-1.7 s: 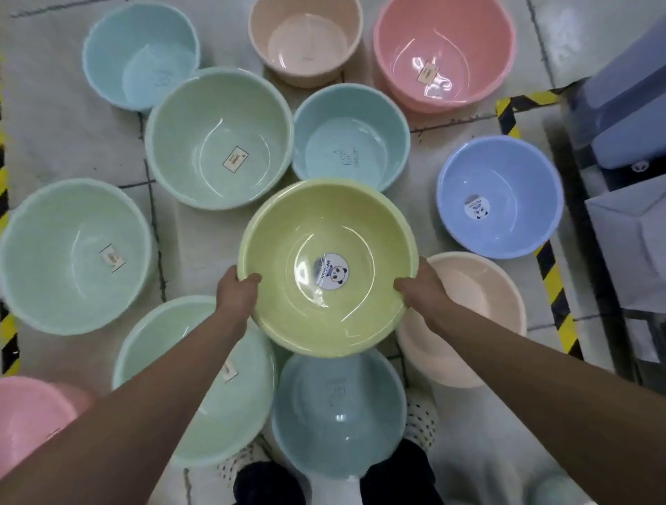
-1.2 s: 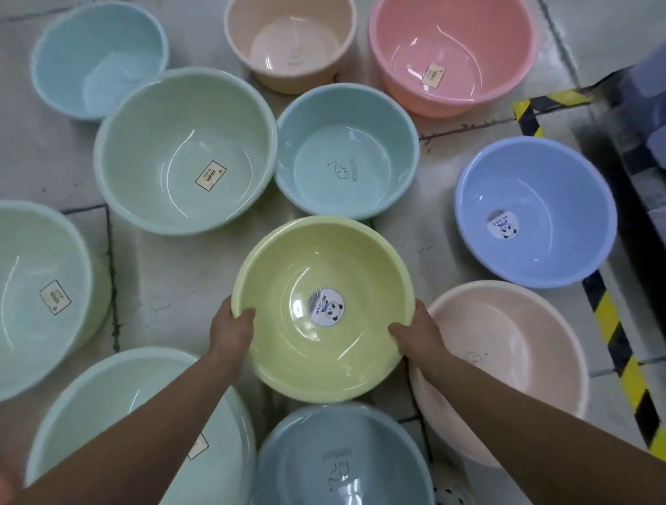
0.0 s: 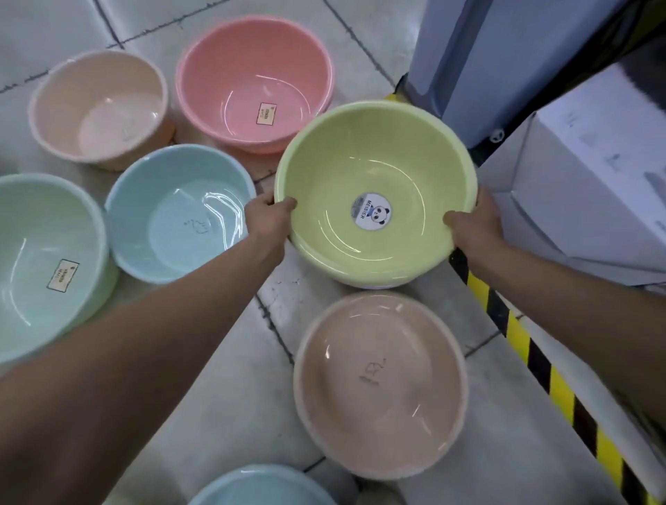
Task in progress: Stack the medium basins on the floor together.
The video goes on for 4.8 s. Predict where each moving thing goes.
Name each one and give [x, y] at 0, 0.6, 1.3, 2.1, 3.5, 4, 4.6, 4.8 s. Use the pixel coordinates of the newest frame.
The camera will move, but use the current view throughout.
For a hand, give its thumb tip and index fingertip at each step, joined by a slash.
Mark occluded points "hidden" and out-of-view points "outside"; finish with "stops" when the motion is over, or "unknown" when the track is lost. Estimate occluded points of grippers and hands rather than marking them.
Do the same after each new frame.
yellow-green basin with panda sticker: [376, 194] [377, 212] [370, 208] stops
beige basin with elephant print: [381, 385] [381, 385] [380, 391] outside outside hidden hidden hidden
left hand: [295, 205]/[295, 195] [310, 221]/[310, 214] [323, 386]/[309, 376] outside outside unknown
right hand: [446, 219]/[453, 191] [432, 244]/[441, 226] [434, 399]/[465, 401] outside outside unknown

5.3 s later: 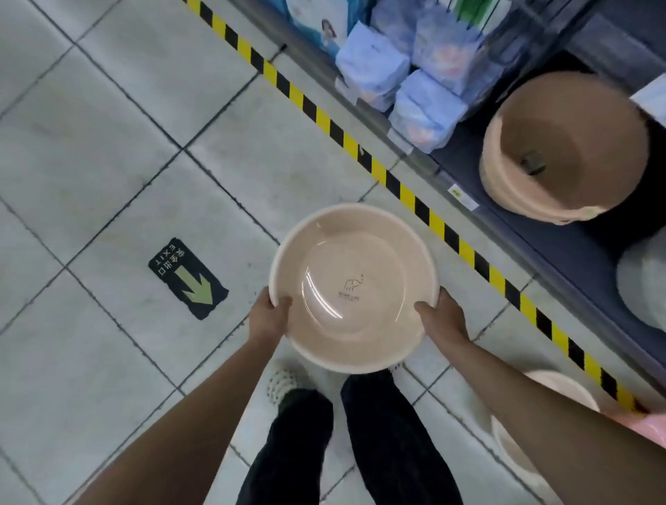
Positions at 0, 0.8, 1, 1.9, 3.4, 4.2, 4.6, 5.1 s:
beige basin with elephant print: [354, 288] [350, 257] [364, 262] [597, 466] outside hidden hidden hidden
left hand: [288, 298]/[286, 292] [308, 255]/[304, 251] [320, 252]/[316, 250] [585, 395]/[582, 387] outside unknown
right hand: [418, 305]/[421, 298] [384, 276]/[392, 271] [401, 285]/[409, 279] outside outside unknown

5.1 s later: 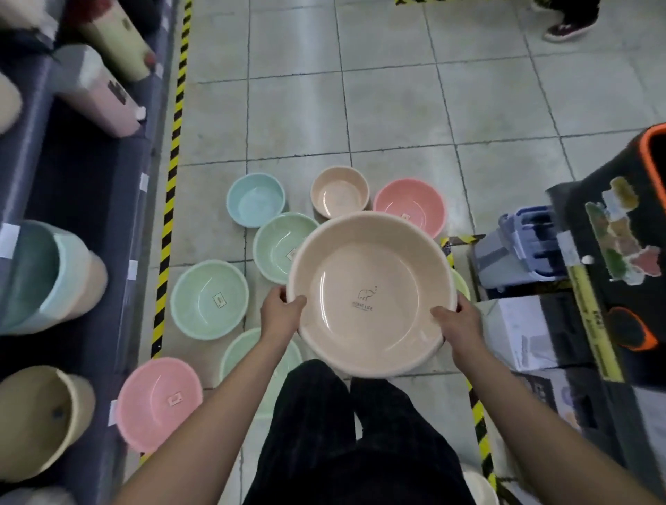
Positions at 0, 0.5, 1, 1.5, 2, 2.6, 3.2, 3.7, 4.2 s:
beige basin with elephant print: [371, 294] [374, 240] [362, 249] [356, 252] [353, 255] [340, 213] [337, 179] [336, 191] [304, 164]
left hand: [302, 297]/[296, 291] [326, 243]/[320, 241] [330, 253]/[325, 251] [327, 258]/[323, 259] [327, 260]/[324, 258] [308, 214]/[311, 209] [309, 185]/[307, 180] [309, 196]/[307, 192] [277, 178]/[276, 179]
right hand: [433, 311]/[436, 291] [416, 251]/[419, 247] [390, 256]/[393, 255] [384, 253]/[384, 252] [379, 262]/[382, 258] [365, 220]/[370, 219] [360, 182]/[363, 182] [360, 199]/[362, 194] [328, 163]/[329, 159]

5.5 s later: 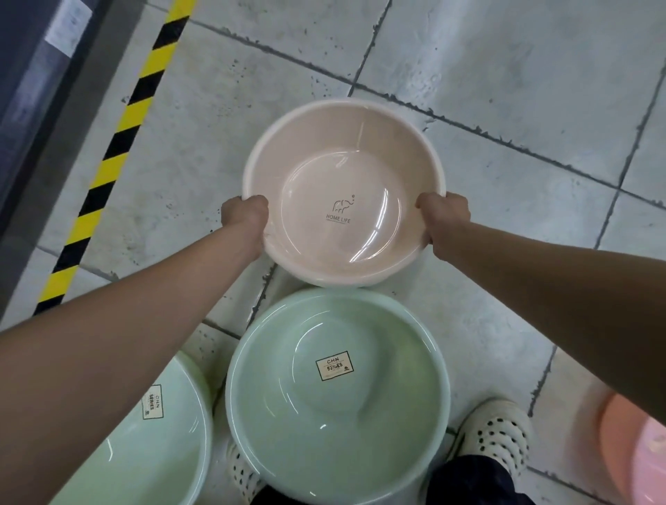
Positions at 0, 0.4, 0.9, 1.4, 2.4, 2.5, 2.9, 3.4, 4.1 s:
beige basin with elephant print: [343, 193] [358, 149] [389, 179] [387, 151] hidden hidden hidden outside outside
light blue basin with elephant print: hidden [402, 249] [416, 267] hidden hidden hidden hidden hidden hidden
left hand: [263, 203]/[262, 199] [270, 172]/[267, 170] [307, 197]/[311, 186] [322, 173]/[313, 171] unknown
right hand: [424, 203]/[425, 198] [448, 166]/[444, 158] [471, 186]/[468, 181] [457, 166]/[463, 162] unknown

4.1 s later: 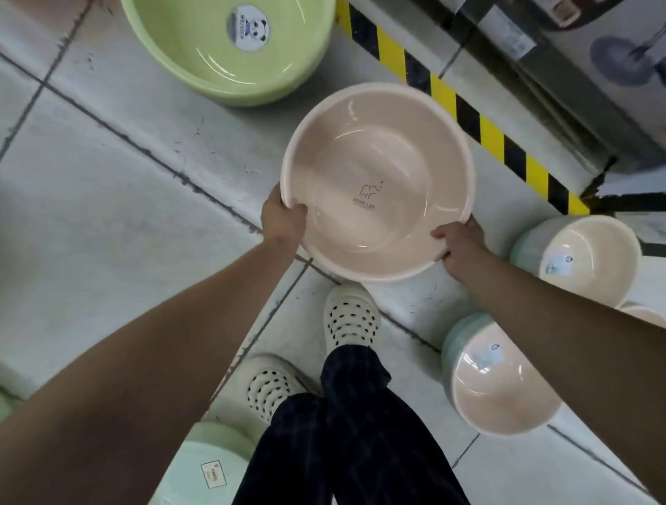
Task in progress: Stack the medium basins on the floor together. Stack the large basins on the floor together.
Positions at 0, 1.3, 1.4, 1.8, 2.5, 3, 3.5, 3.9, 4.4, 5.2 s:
large pale green basin: [203, 469] [203, 469] [227, 494] [248, 469] outside outside outside outside outside outside
left hand: [299, 213]/[300, 191] outside outside outside outside outside outside outside outside outside
right hand: [430, 238]/[438, 215] outside/[120, 478] outside/[145, 480] outside/[178, 494] outside outside outside outside outside outside

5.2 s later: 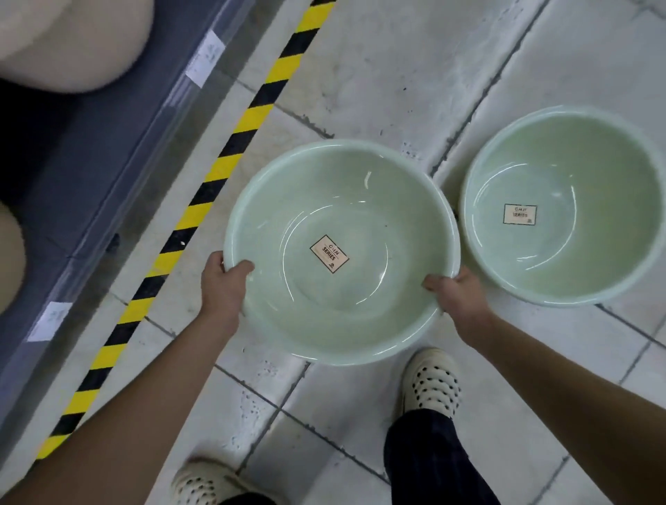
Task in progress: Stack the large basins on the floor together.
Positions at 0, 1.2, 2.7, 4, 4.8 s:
large pale green basin: [342, 252] [576, 236] outside outside outside
left hand: [253, 265]/[244, 259] [517, 184]/[512, 169] outside outside outside
right hand: [427, 284]/[425, 274] [605, 305]/[608, 307] outside outside outside

